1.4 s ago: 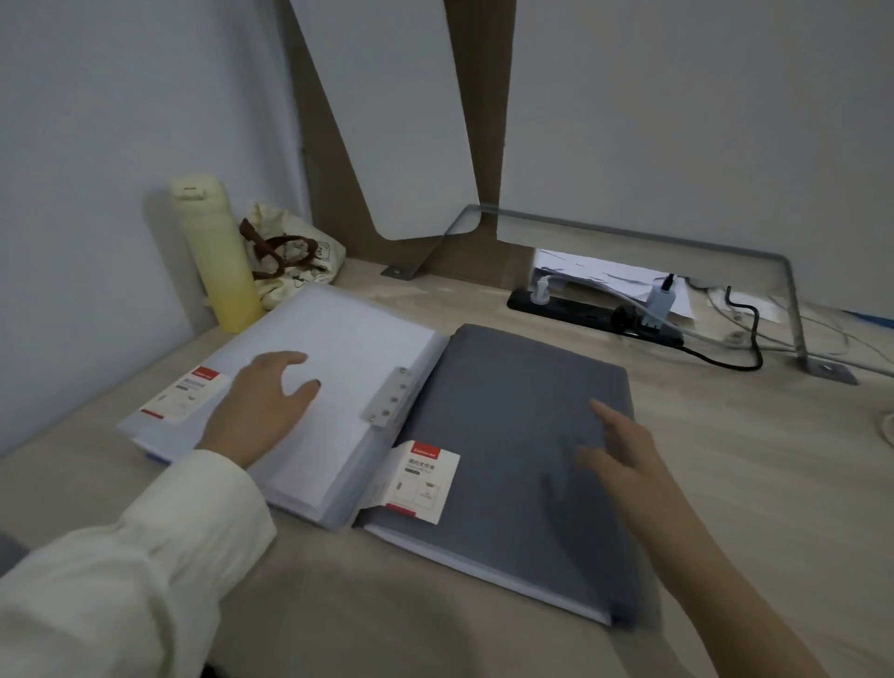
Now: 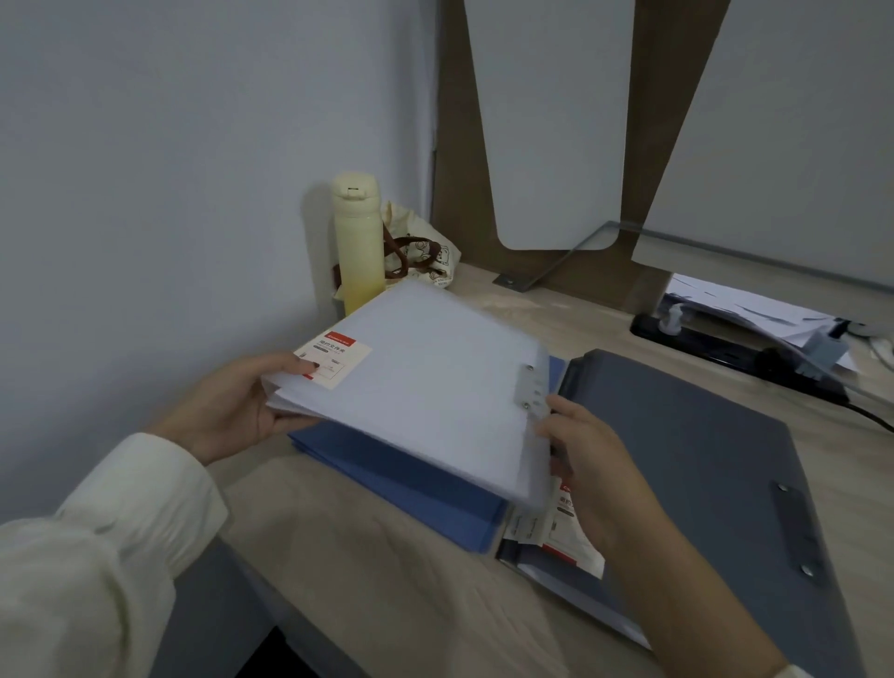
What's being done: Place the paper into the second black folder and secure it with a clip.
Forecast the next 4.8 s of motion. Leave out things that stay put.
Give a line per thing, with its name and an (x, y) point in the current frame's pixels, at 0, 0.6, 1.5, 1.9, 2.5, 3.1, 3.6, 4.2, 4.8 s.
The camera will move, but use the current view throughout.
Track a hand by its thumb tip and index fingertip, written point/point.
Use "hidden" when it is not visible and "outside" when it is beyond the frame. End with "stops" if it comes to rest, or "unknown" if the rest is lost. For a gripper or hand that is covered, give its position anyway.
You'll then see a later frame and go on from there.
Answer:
translucent white folder with papers: (426, 384) (585, 346) (699, 496) (703, 501) (725, 505) (725, 505) (725, 505) (725, 505) (595, 548)
blue folder: (412, 482) (412, 482) (412, 482) (412, 482) (445, 421) (431, 389) (598, 395) (732, 511) (649, 446)
dark gray folder: (691, 489) (691, 489) (691, 489) (691, 489) (691, 489) (691, 489) (691, 489) (691, 489) (598, 571)
left hand: (323, 381)/(333, 361) (462, 374)/(464, 339) (597, 474)/(591, 449) (579, 463)/(582, 442) (398, 421)/(325, 419) (334, 383)/(346, 358) (470, 370)/(474, 330) (600, 477)/(599, 432) (537, 432)/(532, 390)
right hand: (530, 430)/(534, 395) (711, 418)/(716, 367) (826, 564)/(832, 533) (834, 576)/(844, 542) (608, 471)/(615, 423) (605, 479)/(604, 430) (762, 422)/(689, 411) (837, 581)/(844, 539) (735, 502)/(735, 472)

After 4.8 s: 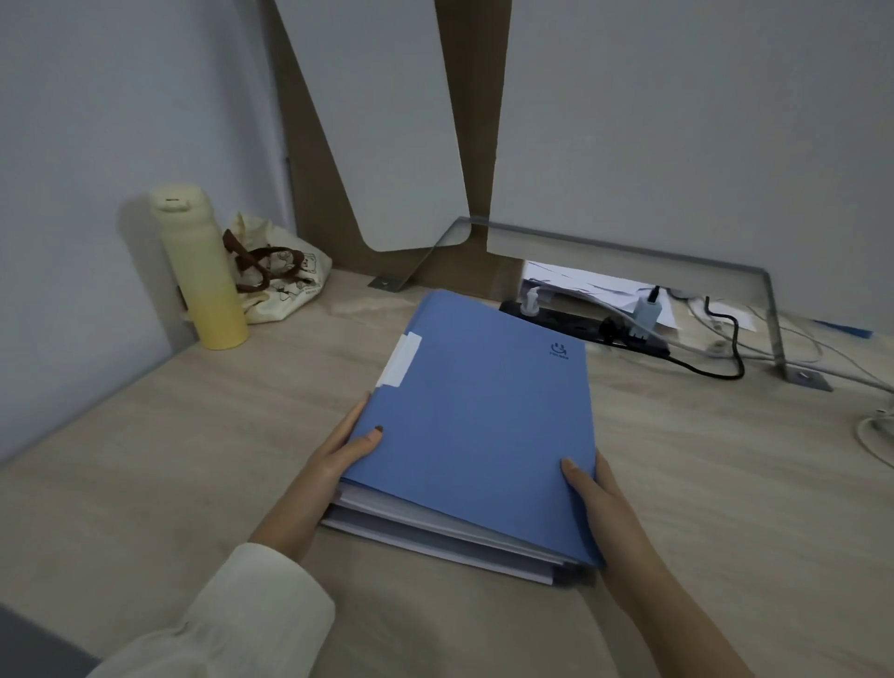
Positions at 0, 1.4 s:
translucent white folder with papers: (444, 526) (358, 395)
blue folder: (478, 419) (369, 317)
dark gray folder: (444, 547) (374, 430)
left hand: (383, 425)/(382, 386) (239, 346)/(268, 346)
right hand: (563, 456)/(569, 430) (431, 354)/(460, 337)

